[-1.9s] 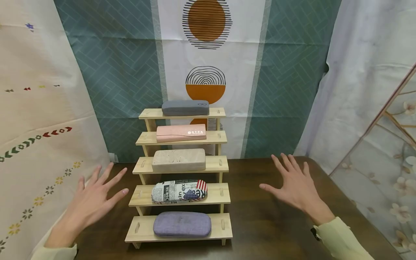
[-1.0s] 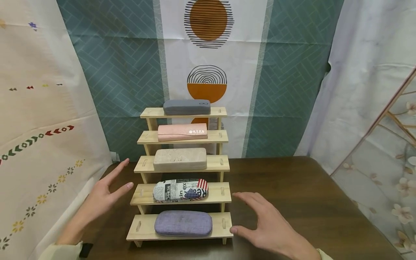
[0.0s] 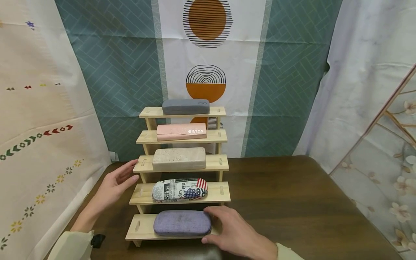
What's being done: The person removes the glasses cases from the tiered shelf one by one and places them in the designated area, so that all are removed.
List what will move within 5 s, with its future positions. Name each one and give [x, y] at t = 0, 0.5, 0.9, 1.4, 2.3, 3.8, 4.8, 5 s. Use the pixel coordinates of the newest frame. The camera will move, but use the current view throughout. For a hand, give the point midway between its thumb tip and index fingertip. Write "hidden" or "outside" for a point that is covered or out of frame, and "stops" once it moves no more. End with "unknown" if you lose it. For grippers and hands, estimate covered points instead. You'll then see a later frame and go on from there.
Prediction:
purple glasses case: [183, 223] [183, 223] [183, 223] [182, 223] [185, 223] [186, 223] [203, 222] [212, 215]
left hand: [136, 168] [135, 166] [135, 166] [136, 166] [136, 166] [131, 181] stops
right hand: [200, 226] [199, 224] [199, 224] [199, 223] [199, 224] [199, 224] [217, 219] [227, 213]

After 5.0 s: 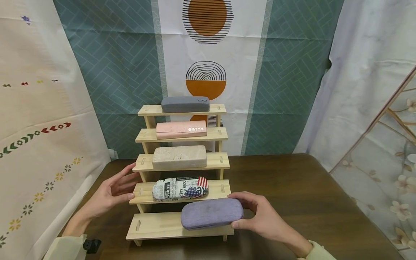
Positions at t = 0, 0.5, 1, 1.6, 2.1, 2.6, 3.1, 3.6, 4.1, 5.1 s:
purple glasses case: [212, 214] [240, 191] [259, 170] [257, 169] [259, 171] [257, 171] stops
right hand: [227, 211] [257, 189] [274, 169] [268, 168] [268, 169] [266, 170] [265, 168] [265, 168] [267, 168] [225, 189]

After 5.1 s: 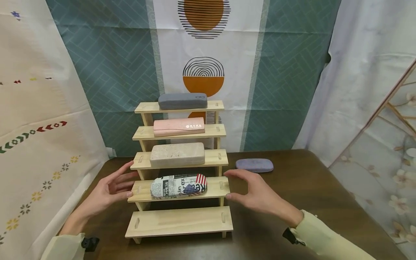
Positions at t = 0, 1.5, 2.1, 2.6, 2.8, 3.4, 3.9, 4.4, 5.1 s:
newspaper and flag print glasses case: [179, 186] [179, 185] [181, 187] [182, 187] [182, 187] [187, 189] [208, 187] [248, 181] [266, 181]
right hand: [224, 186] [193, 185] [195, 186] [195, 186] [195, 186] [200, 187] [222, 185] [261, 179] [278, 180]

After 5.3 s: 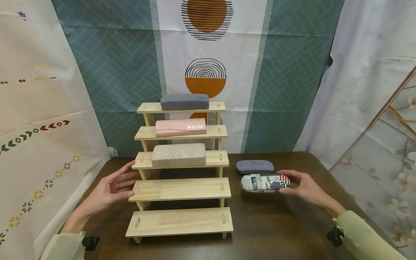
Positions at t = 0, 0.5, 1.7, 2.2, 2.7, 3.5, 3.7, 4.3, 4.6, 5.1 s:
newspaper and flag print glasses case: [266, 183] [261, 181] [259, 182] [259, 181] [258, 178] [259, 181] [251, 181] stops
right hand: [277, 182] [273, 182] [270, 180] [270, 180] [270, 180] [271, 180] [272, 178] [258, 169] [241, 164] [217, 153]

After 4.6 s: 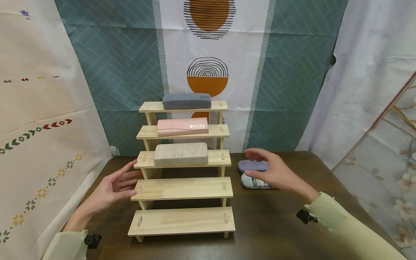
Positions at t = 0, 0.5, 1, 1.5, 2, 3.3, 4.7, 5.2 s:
beige glasses case: [181, 154] [181, 154] [181, 154] [181, 154] [181, 154] [185, 155] [217, 155] [248, 162]
right hand: [243, 164] [219, 153] [203, 151] [197, 151] [197, 151] [200, 152] [232, 154] [264, 162]

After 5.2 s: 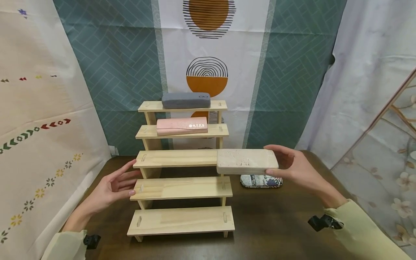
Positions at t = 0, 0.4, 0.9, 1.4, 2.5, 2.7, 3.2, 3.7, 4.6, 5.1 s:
beige glasses case: [248, 162] [270, 173] [275, 187] [272, 195] [269, 197] stops
right hand: [263, 161] [286, 172] [290, 185] [285, 192] [281, 194] [281, 194] [281, 194] [281, 194] [248, 149] [219, 130]

